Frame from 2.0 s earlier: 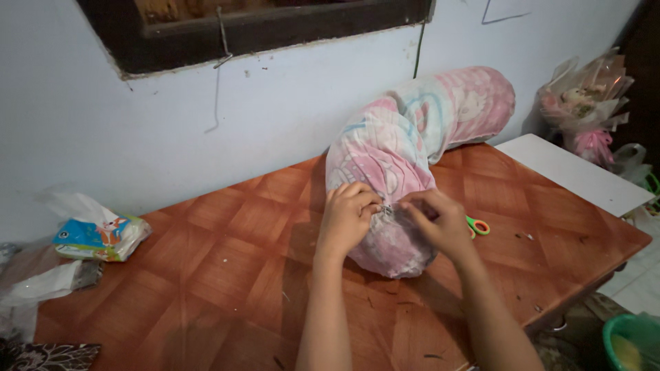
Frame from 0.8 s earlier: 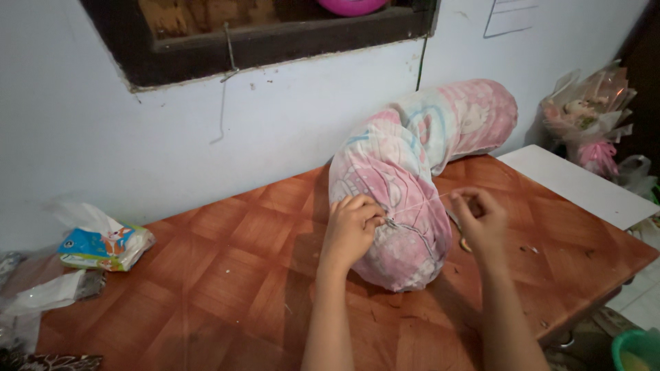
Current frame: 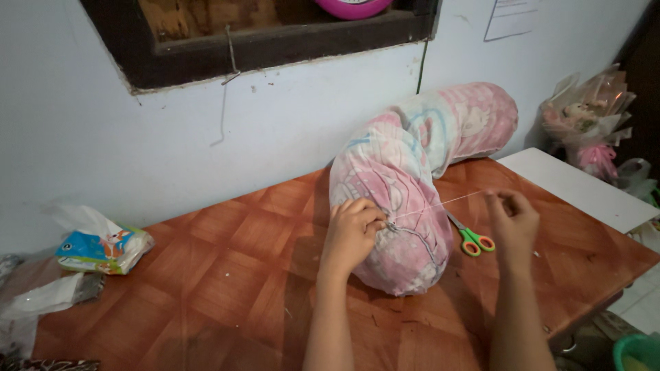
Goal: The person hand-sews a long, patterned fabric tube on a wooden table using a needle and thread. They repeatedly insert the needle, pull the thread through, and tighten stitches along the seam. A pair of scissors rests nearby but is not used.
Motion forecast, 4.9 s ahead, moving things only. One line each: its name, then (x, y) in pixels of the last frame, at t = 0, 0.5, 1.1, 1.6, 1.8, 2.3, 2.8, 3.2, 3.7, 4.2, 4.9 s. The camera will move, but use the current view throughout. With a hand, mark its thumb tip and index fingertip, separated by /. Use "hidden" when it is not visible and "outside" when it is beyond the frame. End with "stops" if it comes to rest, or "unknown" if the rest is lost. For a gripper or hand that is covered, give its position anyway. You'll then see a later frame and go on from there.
sewing needle with white thread: (487, 192) (481, 195) (397, 223) (397, 220) (406, 217) (436, 204) (470, 194) (481, 192) (492, 190) (512, 188) (522, 189)
right hand: (490, 193)/(492, 197) (482, 199)/(483, 194) (407, 232)/(405, 218) (407, 227)/(406, 218) (413, 222)/(411, 214) (439, 208)/(440, 202) (471, 196)/(472, 196) (482, 194)/(481, 195) (493, 192)/(493, 195) (515, 189)/(513, 193) (523, 190)/(522, 195)

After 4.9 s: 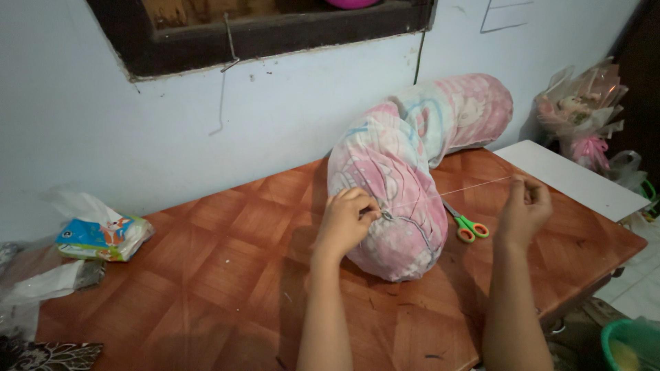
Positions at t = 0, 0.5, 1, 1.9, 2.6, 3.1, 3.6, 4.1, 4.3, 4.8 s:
sewing needle with white thread: (516, 177) (510, 176) (493, 185) (382, 216) (390, 210) stops
left hand: (380, 214)/(375, 213) (369, 217)/(369, 211) (370, 221)/(367, 212) (367, 213)/(363, 209) (362, 226)/(362, 214) (364, 225)/(367, 217) (366, 213)/(367, 207) (372, 213)/(370, 207) (371, 208)/(370, 202) (382, 220)/(372, 209)
right hand: (517, 178)/(515, 183) (511, 177)/(508, 183) (493, 182)/(502, 179) (386, 221)/(389, 210) (396, 213)/(400, 204) stops

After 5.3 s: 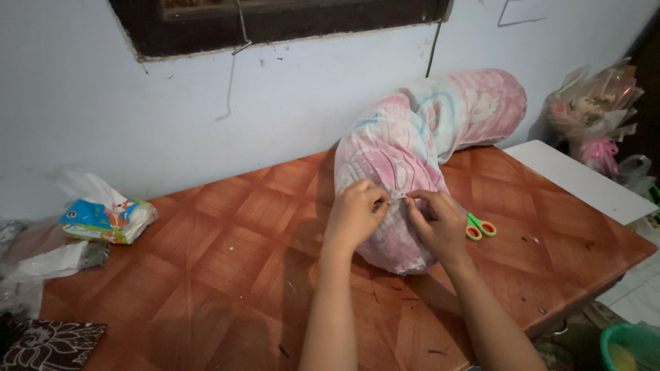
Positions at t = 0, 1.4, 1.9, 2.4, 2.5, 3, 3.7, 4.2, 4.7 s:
sewing needle with white thread: (402, 198) (408, 192) (399, 196) (396, 197) (396, 197) (393, 200) stops
right hand: (407, 202)/(413, 196) (419, 199)/(417, 187) (411, 202)/(405, 194) (411, 202)/(402, 195) (411, 202)/(402, 195) (410, 203)/(399, 196) (410, 206)/(396, 200) stops

